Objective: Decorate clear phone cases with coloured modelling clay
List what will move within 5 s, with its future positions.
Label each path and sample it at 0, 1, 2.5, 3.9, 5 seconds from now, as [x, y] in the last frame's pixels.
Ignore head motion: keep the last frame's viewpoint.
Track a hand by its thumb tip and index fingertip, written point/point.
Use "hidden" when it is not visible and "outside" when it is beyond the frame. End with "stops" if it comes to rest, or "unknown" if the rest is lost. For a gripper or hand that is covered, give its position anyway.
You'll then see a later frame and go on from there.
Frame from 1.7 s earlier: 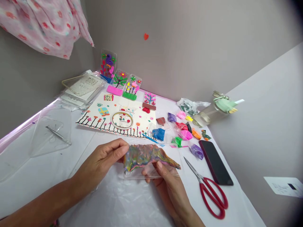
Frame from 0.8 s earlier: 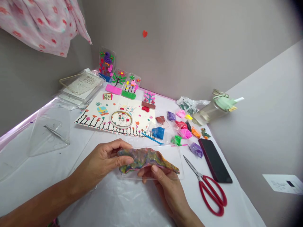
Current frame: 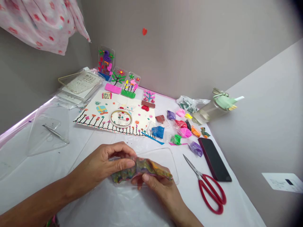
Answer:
clear phone case with marbled clay: [144, 168] [140, 174] [133, 175] [132, 174] [128, 178]
left hand: [135, 161]/[135, 162] [138, 165]/[131, 172] [141, 182]/[139, 180] [140, 162]/[139, 166] [138, 161]/[135, 175]
right hand: [142, 174]/[132, 169] [135, 181]/[129, 181] [128, 182]/[124, 190] [132, 178]/[128, 182] [128, 185]/[125, 189]

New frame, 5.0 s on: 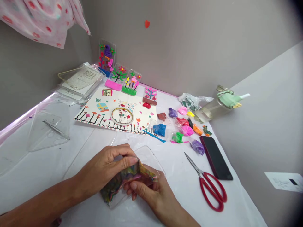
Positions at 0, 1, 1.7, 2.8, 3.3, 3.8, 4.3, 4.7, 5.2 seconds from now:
clear phone case with marbled clay: [130, 175] [126, 178] [123, 179] [119, 184] [117, 187] [118, 189] [109, 209] [130, 175] [131, 168]
left hand: [139, 158]/[136, 172] [141, 155]/[140, 173] [140, 157]/[134, 173] [139, 152]/[136, 175] [136, 152]/[132, 166] [139, 156]/[136, 157] [140, 163]/[131, 166] [133, 155]/[134, 157] [131, 159]/[136, 147]
right hand: [129, 182]/[127, 186] [126, 185]/[121, 191] [124, 184]/[122, 190] [120, 192]/[114, 197] [121, 191]/[114, 198] [123, 194]/[119, 194] [131, 185]/[132, 185] [155, 171]/[153, 168] [151, 170]/[147, 164]

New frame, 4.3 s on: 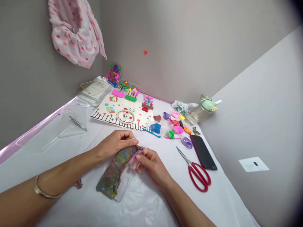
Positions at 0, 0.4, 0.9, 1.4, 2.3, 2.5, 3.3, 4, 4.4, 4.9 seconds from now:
clear phone case with marbled clay: [120, 170] [134, 150] [135, 146] [134, 147] [127, 157] [127, 156] [126, 159] [133, 151] [138, 146] [145, 147]
left hand: [141, 141]/[135, 147] [137, 133]/[137, 140] [136, 137]/[138, 133] [133, 137]/[139, 133] [134, 141]/[133, 142] [136, 139]/[132, 141] [135, 145]/[129, 144] [137, 146]/[128, 147] [136, 143]/[127, 144] [136, 154]/[135, 151]
right hand: [135, 155]/[135, 159] [151, 146]/[150, 148] [149, 145]/[145, 146] [147, 147]/[144, 147] [145, 150]/[143, 153] [145, 150]/[144, 152] [143, 152]/[142, 154] [149, 146]/[148, 148] [154, 143]/[153, 144] [159, 140]/[157, 141]

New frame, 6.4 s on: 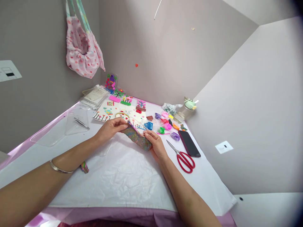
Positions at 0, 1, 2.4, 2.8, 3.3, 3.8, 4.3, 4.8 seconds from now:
clear phone case with marbled clay: [140, 136] [135, 138] stops
left hand: [130, 126]/[128, 127] [129, 127]/[126, 129] [127, 132]/[125, 131] [128, 128]/[122, 131] [128, 126]/[125, 131] [126, 123]/[126, 131] [128, 127]/[125, 131] [128, 128]/[124, 131]
right hand: [145, 134]/[145, 132] [142, 136]/[142, 135] stops

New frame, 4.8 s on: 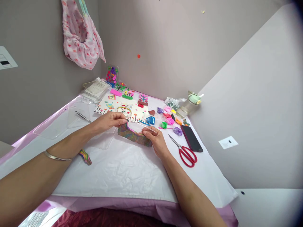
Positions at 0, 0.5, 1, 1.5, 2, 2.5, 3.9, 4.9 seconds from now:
clear phone case with marbled clay: [135, 133] [136, 133] [136, 132] [136, 132] [136, 132] [137, 132] [134, 136] [139, 140]
left hand: [130, 122]/[126, 124] [129, 119]/[127, 123] [129, 118]/[127, 124] [130, 123]/[124, 125] [130, 122]/[125, 126] [127, 127]/[129, 124] [130, 132]/[131, 131] [131, 140]/[134, 139]
right hand: [143, 132]/[143, 131] [143, 131]/[143, 131] [143, 131]/[143, 131] [144, 131]/[144, 130] [145, 130]/[145, 130] [145, 130]/[145, 130] [141, 133]/[141, 133] [140, 138]/[142, 126]

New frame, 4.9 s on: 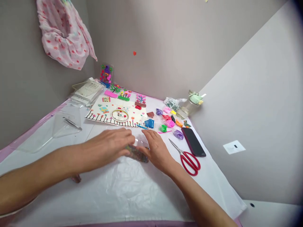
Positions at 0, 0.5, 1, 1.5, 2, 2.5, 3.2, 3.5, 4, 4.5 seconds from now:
clear phone case with marbled clay: [135, 149] [125, 148] [127, 150] [129, 149] [130, 148] [133, 150] [134, 153] [137, 155] stops
left hand: [126, 150]/[130, 149] [122, 144]/[123, 138] [130, 146]/[133, 135] [128, 143]/[131, 133] [130, 140]/[132, 132] [131, 141]/[133, 133] [133, 137]/[135, 136] [132, 140]/[134, 135] stops
right hand: [137, 145]/[139, 132] [127, 151]/[130, 133] [126, 155]/[126, 138] [127, 153]/[127, 135] [128, 152]/[129, 132] [132, 145]/[130, 130] [132, 145]/[133, 137] [132, 146]/[132, 136] [131, 146]/[131, 131] [134, 140]/[131, 132]

